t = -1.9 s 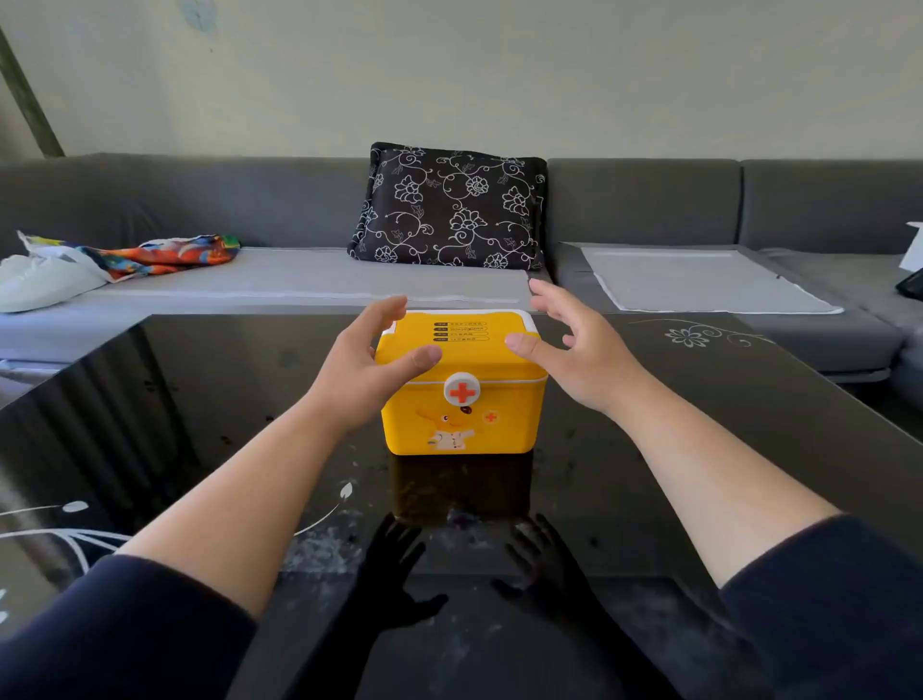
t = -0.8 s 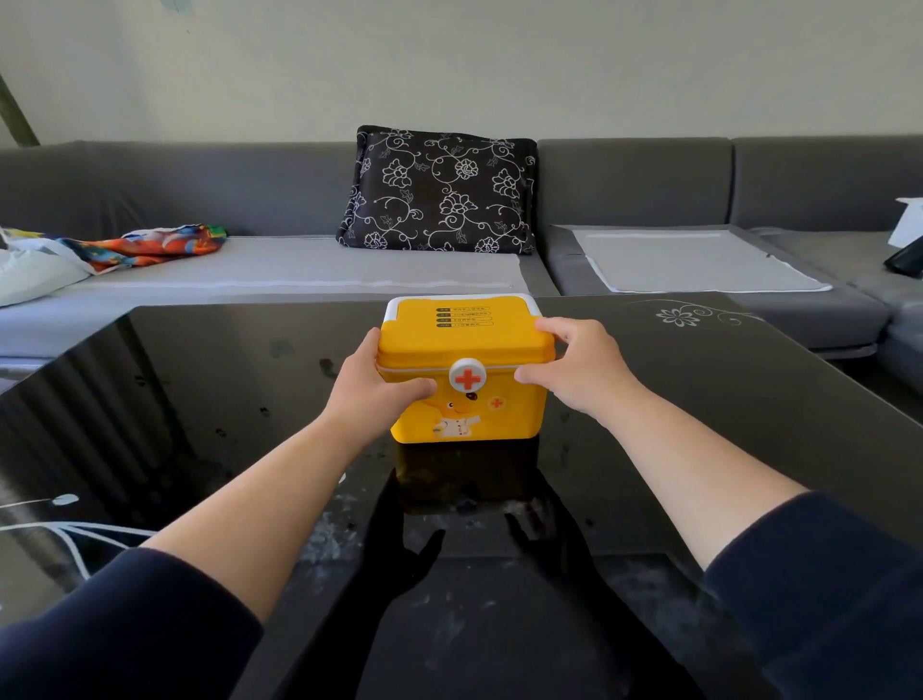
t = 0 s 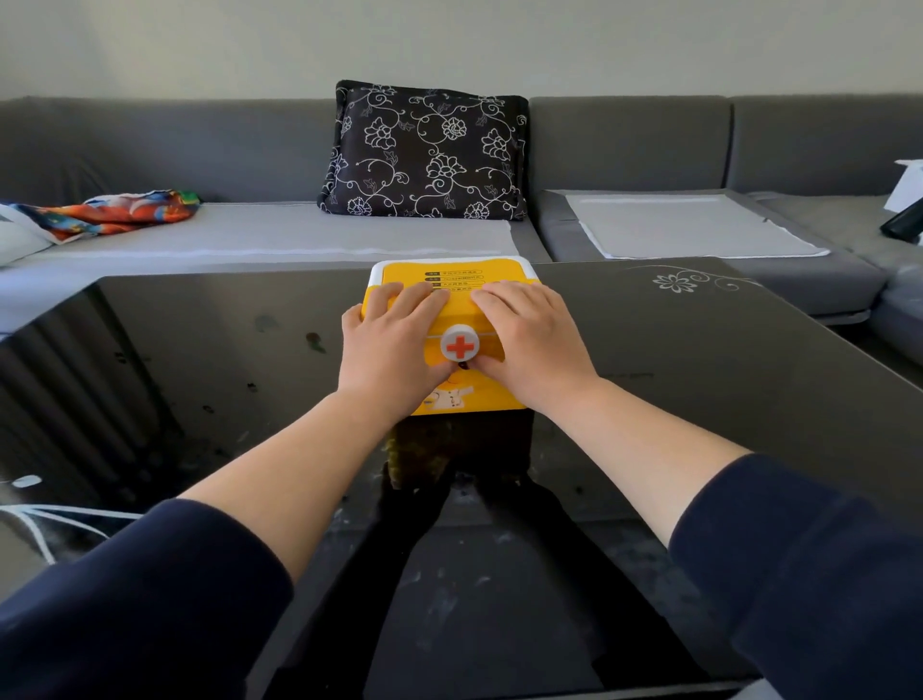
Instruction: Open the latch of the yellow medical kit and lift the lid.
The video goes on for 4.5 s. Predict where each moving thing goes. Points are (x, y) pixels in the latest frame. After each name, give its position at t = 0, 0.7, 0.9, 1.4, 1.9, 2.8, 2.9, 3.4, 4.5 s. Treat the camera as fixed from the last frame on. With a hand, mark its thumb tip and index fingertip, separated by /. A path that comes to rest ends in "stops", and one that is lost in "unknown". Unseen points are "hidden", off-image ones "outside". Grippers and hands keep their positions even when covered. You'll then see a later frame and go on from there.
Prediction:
left hand: (460, 356)/(441, 294) (459, 350)/(438, 294) (457, 348)/(436, 295) (454, 351)/(438, 294) (451, 363)/(437, 297) (452, 371)/(432, 308) (452, 372)/(431, 309) (457, 364)/(428, 316) (456, 364)/(446, 335)
right hand: (476, 361)/(485, 298) (475, 364)/(485, 300) (470, 361)/(483, 299) (472, 369)/(486, 302) (475, 365)/(490, 302) (471, 353)/(491, 304) (471, 345)/(490, 303) (478, 329)/(493, 303) (473, 350)/(476, 338)

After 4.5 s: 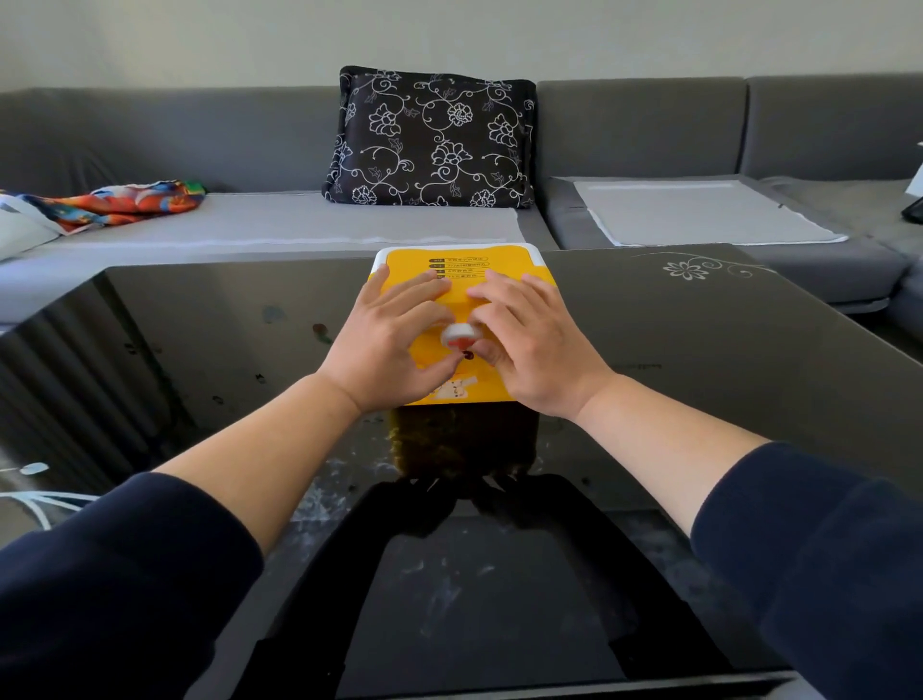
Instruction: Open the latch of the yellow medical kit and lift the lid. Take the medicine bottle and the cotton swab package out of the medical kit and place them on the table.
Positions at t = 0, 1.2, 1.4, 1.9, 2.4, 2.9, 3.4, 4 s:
yellow medical kit: (461, 328) (462, 327) (463, 329) (464, 330) (464, 332) (470, 352) (472, 358) (476, 380)
left hand: (460, 351)/(449, 322) (437, 316)/(373, 270) (426, 298)/(378, 259) (394, 251)/(376, 220) (388, 283)/(389, 226) (378, 274)/(388, 241) (378, 261)/(388, 260) (374, 272)/(382, 259)
right hand: (477, 337)/(480, 325) (537, 296)/(558, 262) (537, 289)/(564, 243) (536, 258)/(530, 223) (520, 261)/(518, 227) (540, 259)/(533, 230) (550, 250)/(546, 257) (558, 249)/(551, 263)

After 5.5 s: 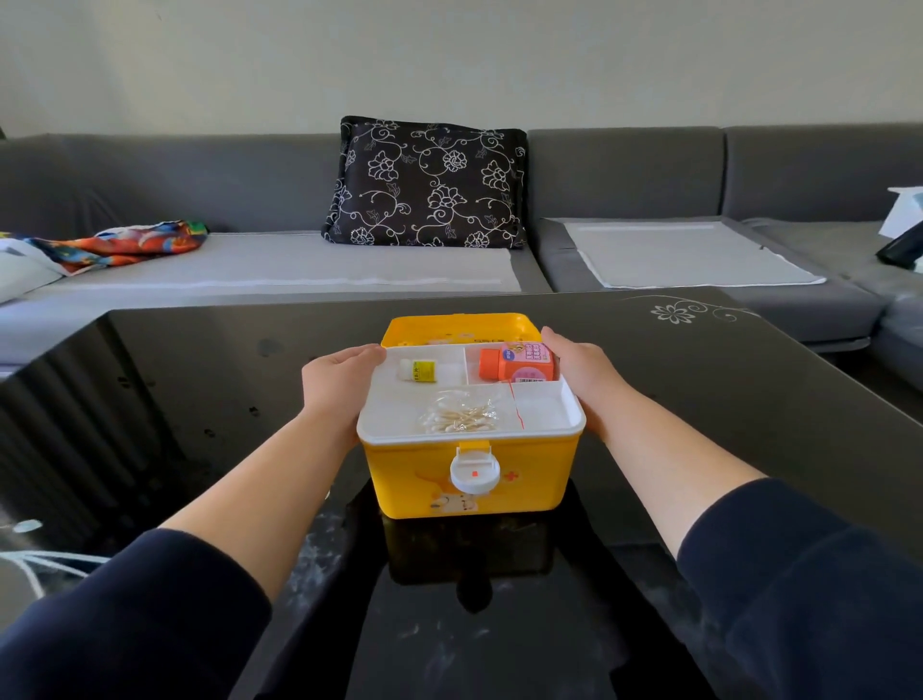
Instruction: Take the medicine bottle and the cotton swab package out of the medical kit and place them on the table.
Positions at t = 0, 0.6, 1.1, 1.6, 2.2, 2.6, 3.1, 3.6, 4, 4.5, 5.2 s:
orange medicine bottle: (518, 362) (518, 362) (518, 362) (509, 346) (508, 337) (522, 310) (549, 390) (490, 529) (477, 519) (470, 508) (468, 505)
small yellow-labelled bottle with white cap: (418, 371) (418, 371) (418, 371) (433, 350) (430, 340) (428, 327) (437, 486) (411, 537) (425, 531) (424, 522) (426, 519)
left hand: (380, 353)/(381, 346) (379, 386)/(382, 370) (405, 344)/(394, 318) (420, 343)/(421, 332) (417, 335)/(421, 319) (419, 315)/(428, 303) (435, 446)/(441, 430) (417, 514)/(420, 492) (424, 517)/(435, 491) (425, 510)/(436, 489) (437, 411)/(438, 395)
right hand: (542, 331)/(523, 362) (534, 371)/(535, 373) (519, 336)/(546, 307) (497, 349)/(513, 326) (498, 340)/(516, 306) (508, 322)/(526, 286) (529, 398)/(534, 350) (469, 553)/(477, 504) (464, 541)/(474, 514) (456, 535)/(470, 503) (546, 422)/(501, 427)

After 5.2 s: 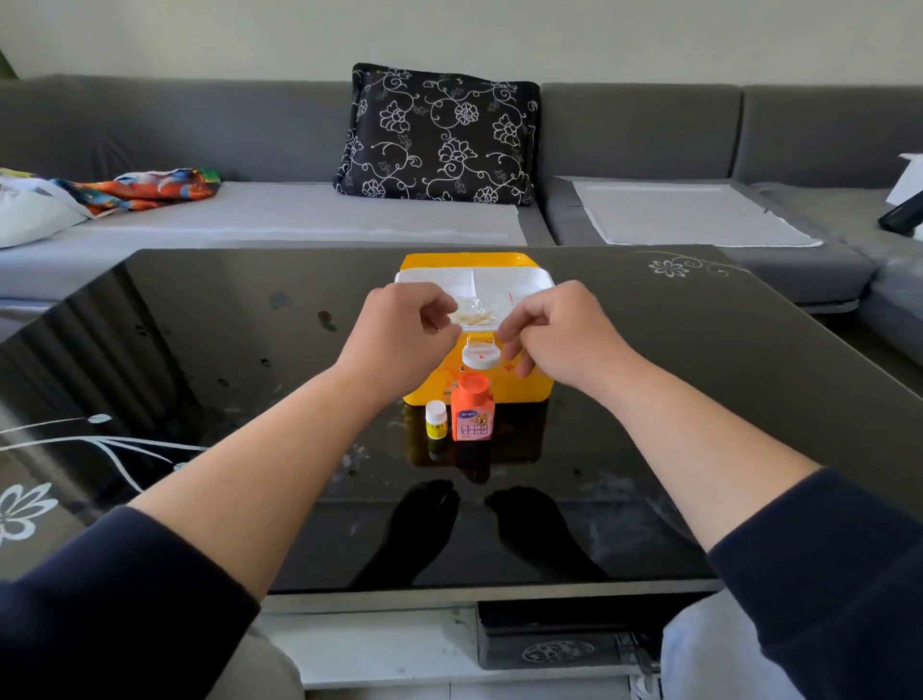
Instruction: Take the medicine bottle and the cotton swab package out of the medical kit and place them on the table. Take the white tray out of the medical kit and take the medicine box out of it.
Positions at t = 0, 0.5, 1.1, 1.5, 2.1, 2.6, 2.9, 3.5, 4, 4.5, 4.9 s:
clear bag of cotton swabs: (475, 313) (473, 317) (475, 298) (475, 383) (474, 452) (472, 462) (475, 455) stops
white divided tray: (475, 297) (475, 297) (475, 297) (475, 297) (475, 297) (475, 297) (475, 297) (475, 297) (475, 299) (474, 273) (478, 260)
left hand: (449, 324)/(451, 310) (440, 306)/(449, 312) (445, 284)/(426, 265) (427, 377)/(416, 359) (418, 446)/(410, 424) (425, 446)/(409, 428) (432, 388)/(407, 396) (453, 308)/(444, 311) (439, 298)/(418, 331) (433, 280)/(434, 292) (435, 262)/(434, 275)
right hand: (541, 336)/(503, 338) (510, 304)/(494, 310) (509, 289)/(506, 271) (511, 379)/(515, 352) (511, 453)/(517, 430) (512, 454)/(521, 432) (502, 425)/(519, 417) (508, 314)/(505, 318) (503, 303)/(531, 333) (526, 278)/(523, 304) (541, 259)/(523, 283)

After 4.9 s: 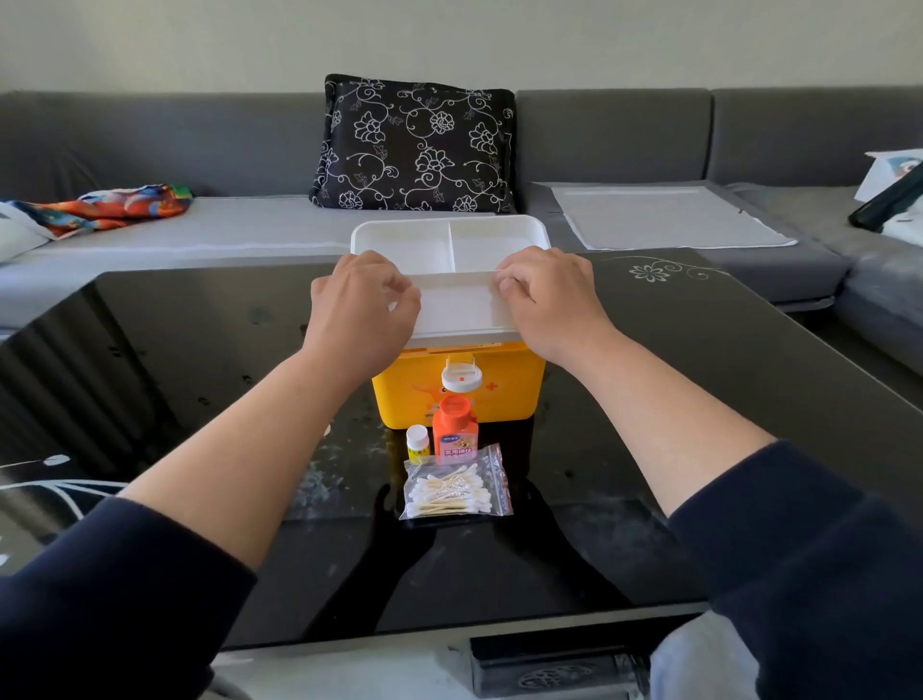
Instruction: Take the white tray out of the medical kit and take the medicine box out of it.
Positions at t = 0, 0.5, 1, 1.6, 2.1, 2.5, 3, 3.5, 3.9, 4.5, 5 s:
white divided tray: (453, 279) (456, 328) (441, 408) (487, 573) (484, 576) (480, 568) stops
stack of white medicine boxes: hidden hidden hidden (464, 343) (464, 343) (464, 343) (464, 343) (464, 343) (464, 343) (452, 346) (445, 349)
left hand: (408, 283)/(409, 295) (407, 336)/(404, 343) (363, 414)/(376, 424) (418, 577)/(436, 573) (420, 585)/(431, 580) (442, 567)/(442, 556) (455, 479)/(446, 494) (431, 329)/(437, 323) (442, 305)/(420, 305) (445, 326)/(423, 319) (446, 336)/(423, 326)
right hand: (518, 275)/(501, 300) (529, 323)/(511, 337) (523, 396)/(490, 409) (552, 572)/(533, 560) (541, 574)/(524, 563) (527, 571)/(506, 547) (495, 500)/(476, 483) (473, 359)/(459, 348) (483, 315)/(478, 312) (477, 335)/(482, 338) (461, 345)/(482, 344)

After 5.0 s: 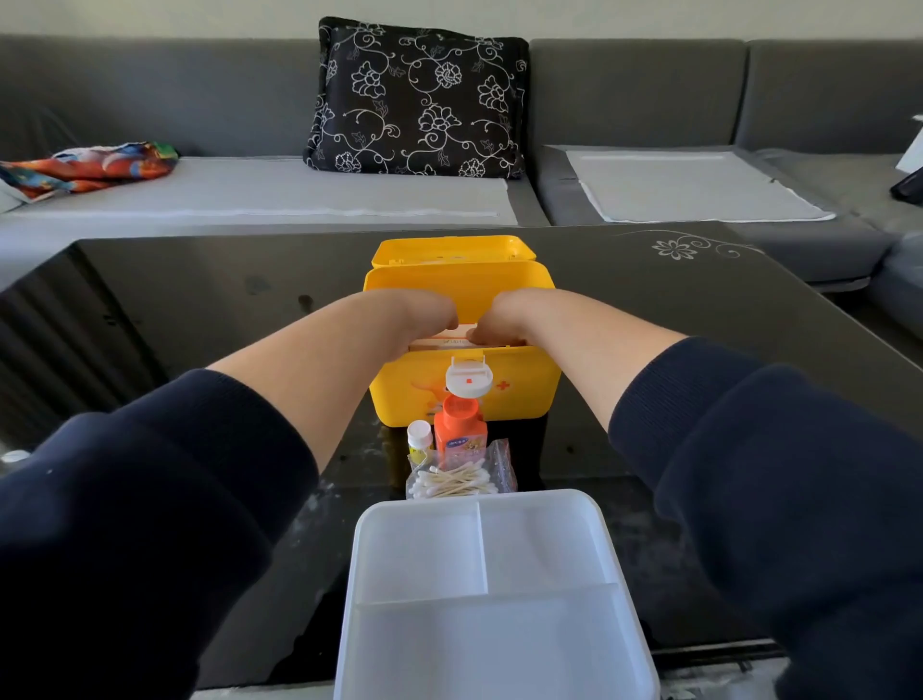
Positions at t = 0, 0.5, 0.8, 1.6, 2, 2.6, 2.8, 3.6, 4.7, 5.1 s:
stack of white medicine boxes: (450, 338) (470, 333) (465, 312) (470, 315) (482, 345) (461, 342) (461, 342) (393, 373) (300, 458) (306, 465)
left hand: (451, 323)/(424, 309) (436, 320)/(439, 332) (432, 294)/(442, 308) (507, 389)/(420, 253) (509, 393)/(449, 279) (466, 373)/(403, 278) (485, 389)/(415, 279) (411, 413)/(353, 304) (302, 499)/(256, 413) (314, 505)/(263, 420)
right hand: (468, 333)/(491, 331) (457, 316)/(473, 323) (447, 283)/(474, 296) (484, 276)/(477, 302) (513, 306)/(483, 329) (503, 309)/(482, 324) (502, 312)/(478, 327) (428, 331)/(414, 358) (315, 436)/(334, 442) (317, 450)/(345, 439)

